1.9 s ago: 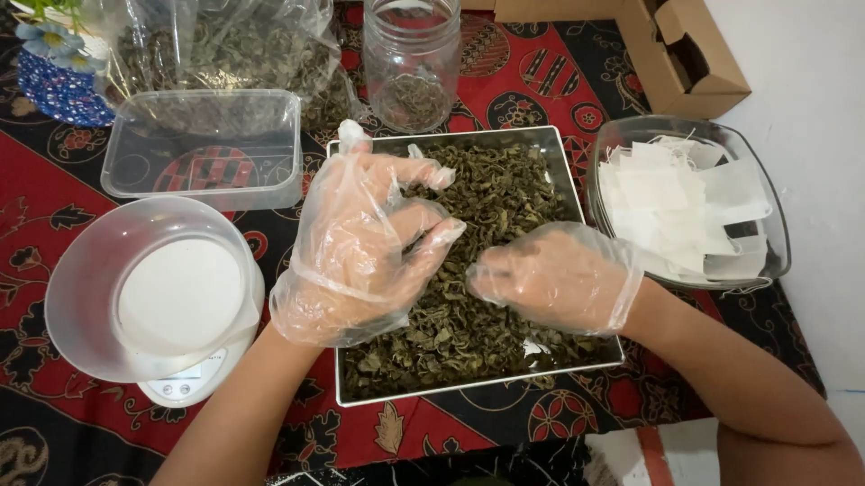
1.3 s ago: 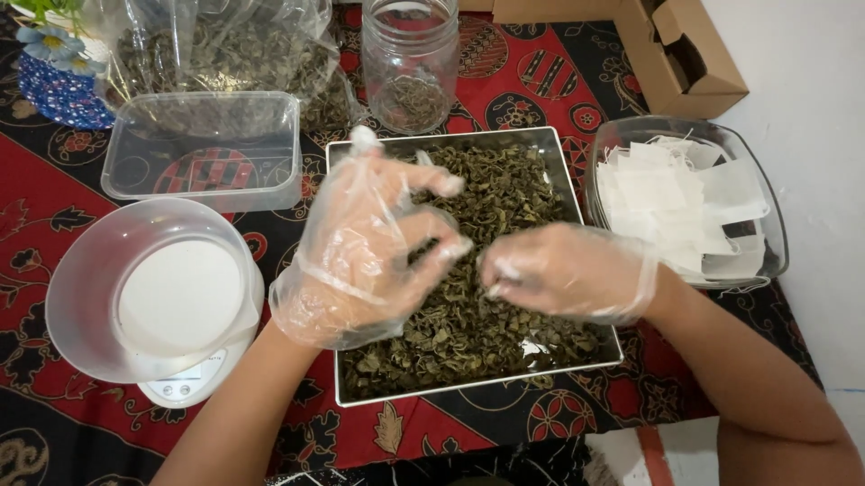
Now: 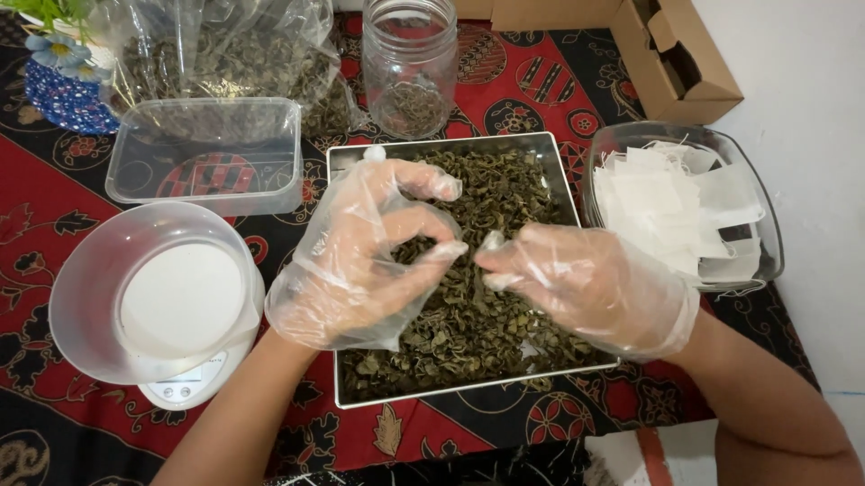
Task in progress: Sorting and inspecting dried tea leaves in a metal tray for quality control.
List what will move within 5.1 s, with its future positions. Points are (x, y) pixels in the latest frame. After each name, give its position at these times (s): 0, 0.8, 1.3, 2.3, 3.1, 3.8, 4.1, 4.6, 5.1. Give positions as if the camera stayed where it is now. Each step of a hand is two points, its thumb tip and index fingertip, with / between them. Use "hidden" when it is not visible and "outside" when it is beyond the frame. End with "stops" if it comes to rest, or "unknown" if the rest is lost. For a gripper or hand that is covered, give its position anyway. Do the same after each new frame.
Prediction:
left hand: (451, 241)/(445, 244) (448, 219)/(446, 216) (431, 209)/(418, 227) (400, 251)/(431, 231) (390, 250)/(425, 234) (394, 254)/(425, 235) (413, 257)/(428, 233) (413, 259)/(427, 236) (404, 259)/(426, 238)
right hand: (518, 281)/(506, 251) (495, 186)/(483, 200) (451, 5)/(460, 47) (491, 277)/(486, 269) (516, 262)/(491, 265) (506, 235)/(499, 242) (517, 219)/(513, 228) (487, 279)/(470, 276) (501, 237)/(487, 241)

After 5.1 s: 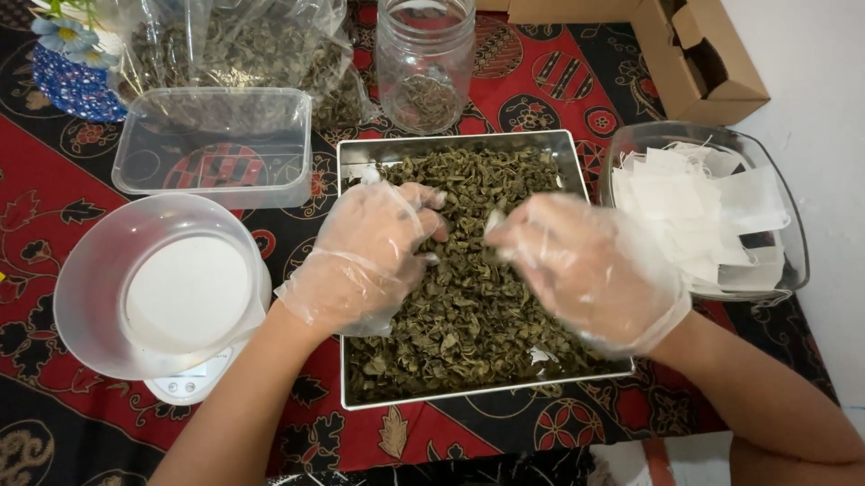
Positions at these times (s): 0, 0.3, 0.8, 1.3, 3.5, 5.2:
left hand: (413, 258)/(436, 236) (412, 255)/(435, 237) (415, 255)/(435, 237) (411, 255)/(433, 236) (416, 255)/(435, 235) (430, 262)/(426, 242)
right hand: (515, 239)/(500, 243) (488, 261)/(504, 265) (526, 242)/(495, 240) (471, 298)/(474, 297) (505, 264)/(483, 258) (531, 258)/(504, 249)

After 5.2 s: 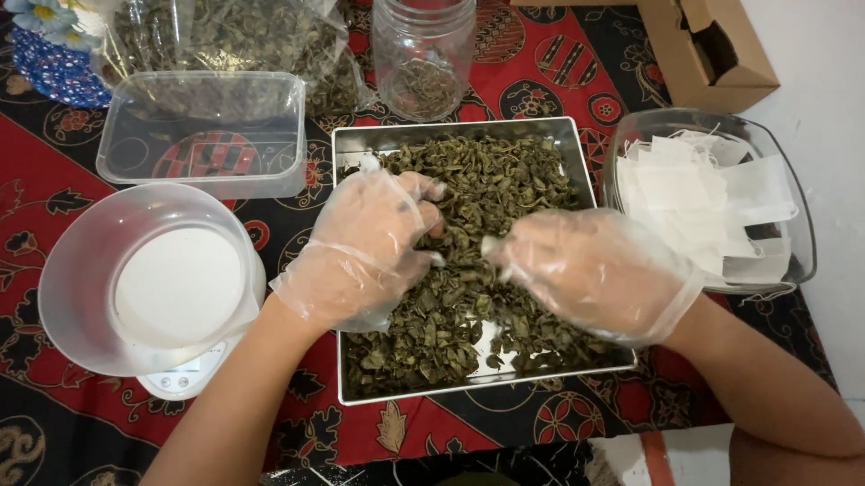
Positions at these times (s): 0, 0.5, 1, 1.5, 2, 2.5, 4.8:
left hand: (429, 255)/(425, 235) (415, 231)/(426, 219) (412, 238)/(431, 226) (456, 302)/(454, 190) (424, 255)/(460, 193) (444, 247)/(462, 216) (434, 255)/(448, 215)
right hand: (533, 251)/(504, 242) (571, 248)/(546, 237) (524, 278)/(484, 246) (530, 275)/(500, 195) (518, 260)/(505, 222) (511, 240)/(501, 217) (535, 276)/(503, 238)

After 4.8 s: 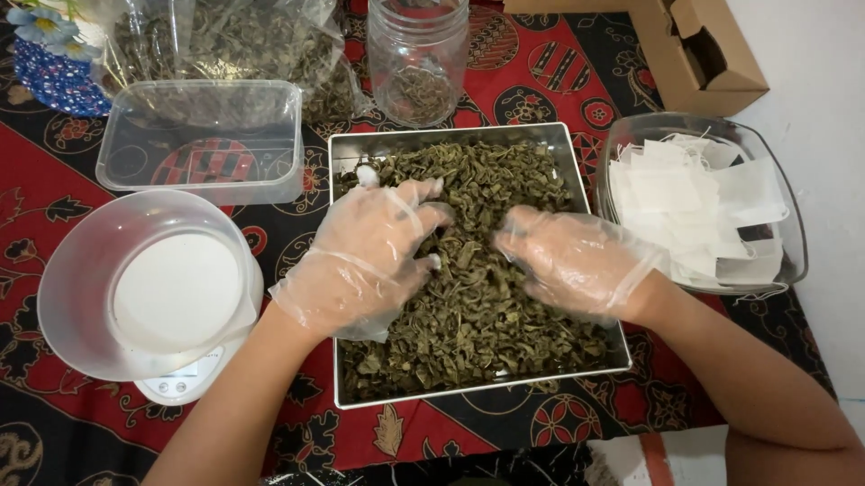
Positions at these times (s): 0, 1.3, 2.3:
pile of dried tea leaves: (473, 267) (471, 287) (471, 287)
left hand: (430, 258)/(443, 218) (451, 244)/(449, 237) (475, 272)/(458, 252)
right hand: (531, 278)/(498, 241) (511, 227)/(483, 228) (537, 213)/(490, 218)

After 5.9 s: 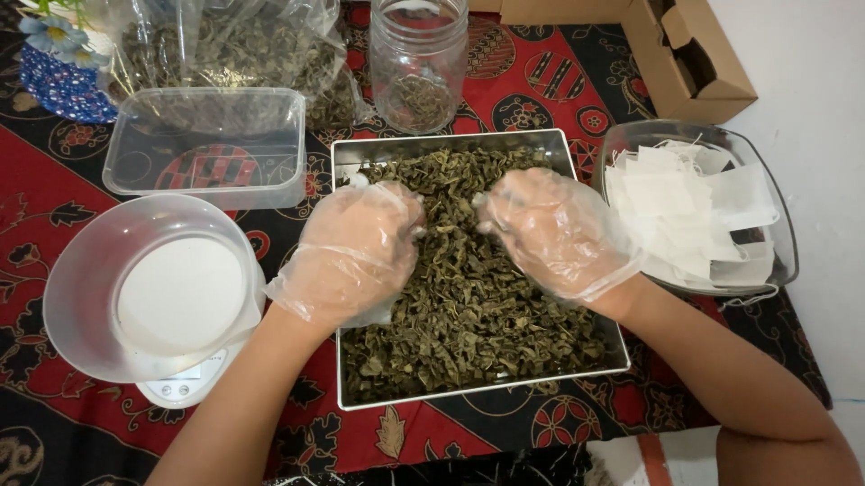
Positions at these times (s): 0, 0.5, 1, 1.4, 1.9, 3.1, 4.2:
pile of dried tea leaves: (473, 270) (470, 271) (470, 271) (470, 271) (470, 271) (470, 271) (456, 274)
left hand: (373, 191)/(383, 194) (424, 237)/(434, 242) (371, 198)/(373, 202) (367, 191)/(373, 177) (404, 229)/(410, 233) (431, 212)/(420, 197) (428, 212)/(413, 205)
right hand: (524, 196)/(503, 196) (569, 190)/(545, 180) (581, 260)/(531, 218) (562, 276)/(522, 236) (512, 245)/(492, 230) (507, 207)/(483, 194) (505, 271)/(462, 254)

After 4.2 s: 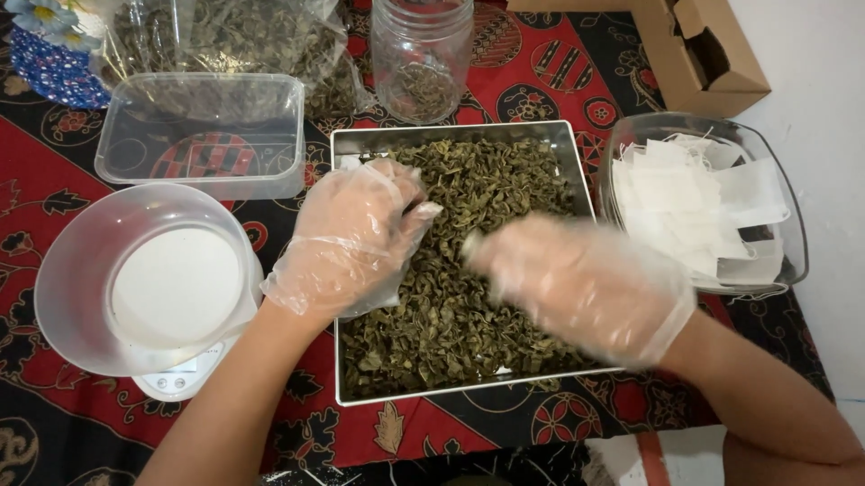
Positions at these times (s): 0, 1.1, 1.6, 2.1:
right hand: (512, 267)/(468, 249) (541, 230)/(535, 227) (484, 265)/(490, 257) (588, 233)/(554, 208)

